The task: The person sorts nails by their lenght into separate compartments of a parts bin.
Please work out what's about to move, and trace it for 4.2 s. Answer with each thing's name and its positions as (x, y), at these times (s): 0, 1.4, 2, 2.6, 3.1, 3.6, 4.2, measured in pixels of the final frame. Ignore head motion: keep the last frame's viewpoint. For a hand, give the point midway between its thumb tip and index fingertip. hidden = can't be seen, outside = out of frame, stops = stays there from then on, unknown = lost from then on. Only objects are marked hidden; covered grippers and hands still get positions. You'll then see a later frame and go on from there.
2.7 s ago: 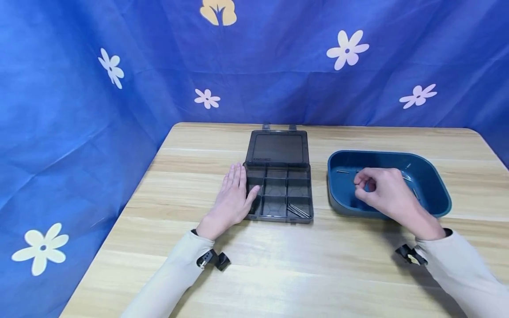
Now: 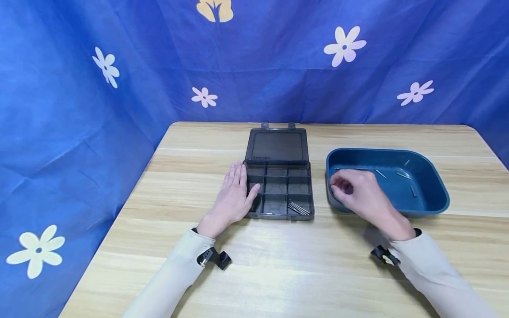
short steel nail: (403, 175) (403, 175) (403, 175) (392, 174) (389, 174) (386, 175) (370, 170)
short steel nail: (413, 190) hidden (399, 185) hidden hidden hidden hidden
right hand: (321, 186) (392, 185) (402, 194) (390, 180) (387, 186) (377, 176) (359, 170)

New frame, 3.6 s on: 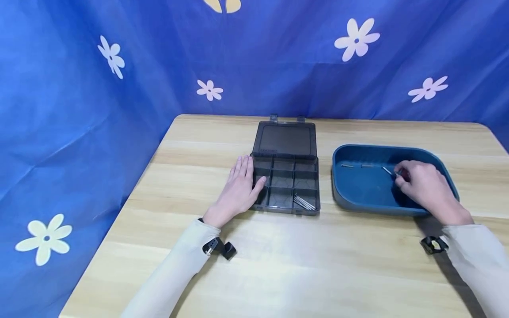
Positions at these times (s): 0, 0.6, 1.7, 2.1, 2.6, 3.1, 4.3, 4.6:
short steel nail: (395, 174) (379, 169) (347, 169) (320, 172) (279, 188) (281, 203) stops
right hand: (385, 175) (367, 168) (333, 169) (307, 171) (267, 191) (283, 184) (375, 169) (381, 173)

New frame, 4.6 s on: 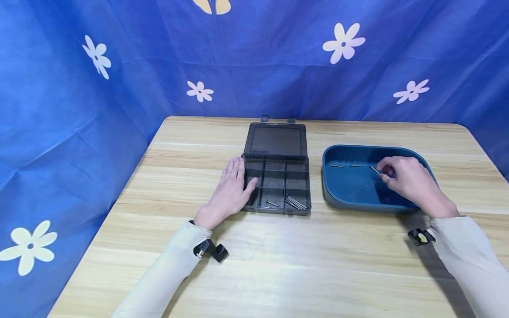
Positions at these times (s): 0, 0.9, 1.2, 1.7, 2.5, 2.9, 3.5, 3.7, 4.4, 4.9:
short steel nail: hidden (389, 186) (388, 185) (387, 181) (385, 176) (378, 173) hidden hidden hidden hidden
right hand: (369, 172) (378, 183) (378, 183) (376, 182) (368, 173) (363, 173) (357, 173) (351, 171) (338, 168) (317, 175)

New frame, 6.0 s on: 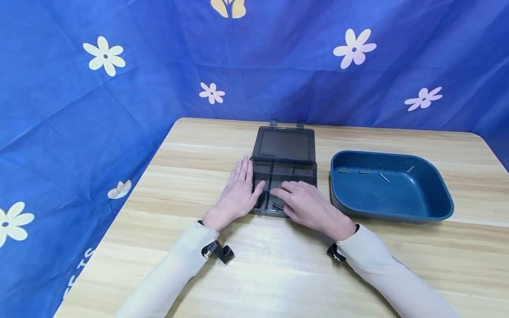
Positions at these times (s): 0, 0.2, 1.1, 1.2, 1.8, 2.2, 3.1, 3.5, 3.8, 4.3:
left hand: (244, 171) (246, 170) (255, 175) (254, 174) (245, 170) (244, 169) unknown
right hand: (264, 198) (268, 195) (362, 175) (369, 175) (377, 180) (371, 178) (371, 181) (372, 180) (370, 178) (368, 176)

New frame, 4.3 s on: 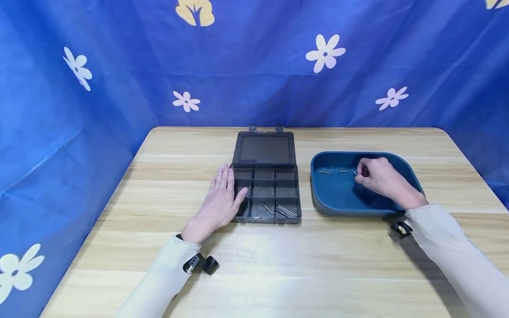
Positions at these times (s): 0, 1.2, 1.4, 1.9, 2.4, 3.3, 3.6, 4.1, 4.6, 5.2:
steel nail: (356, 173) (340, 171) (338, 169) (330, 170) (319, 174) (288, 184) (276, 190) (263, 201) (257, 211) (257, 211)
right hand: (346, 177) (332, 174) (332, 172) (323, 173) (311, 176) (281, 186) (268, 193) (254, 203) (254, 201) (278, 178)

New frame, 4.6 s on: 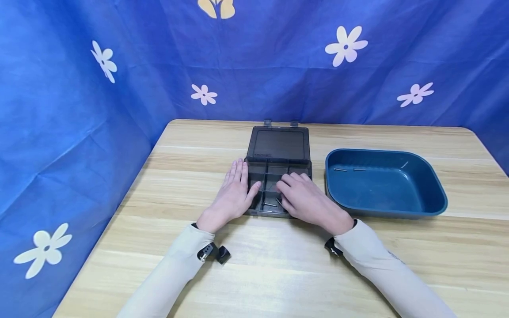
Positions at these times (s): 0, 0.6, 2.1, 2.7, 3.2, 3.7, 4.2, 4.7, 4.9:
short steel nail: (360, 170) (360, 170) hidden hidden (344, 168) (344, 166) (343, 165) (320, 175) (310, 180)
right hand: (268, 194) (292, 173) (345, 170) (347, 170) (343, 176) (336, 175) (331, 164) (308, 168) (296, 173)

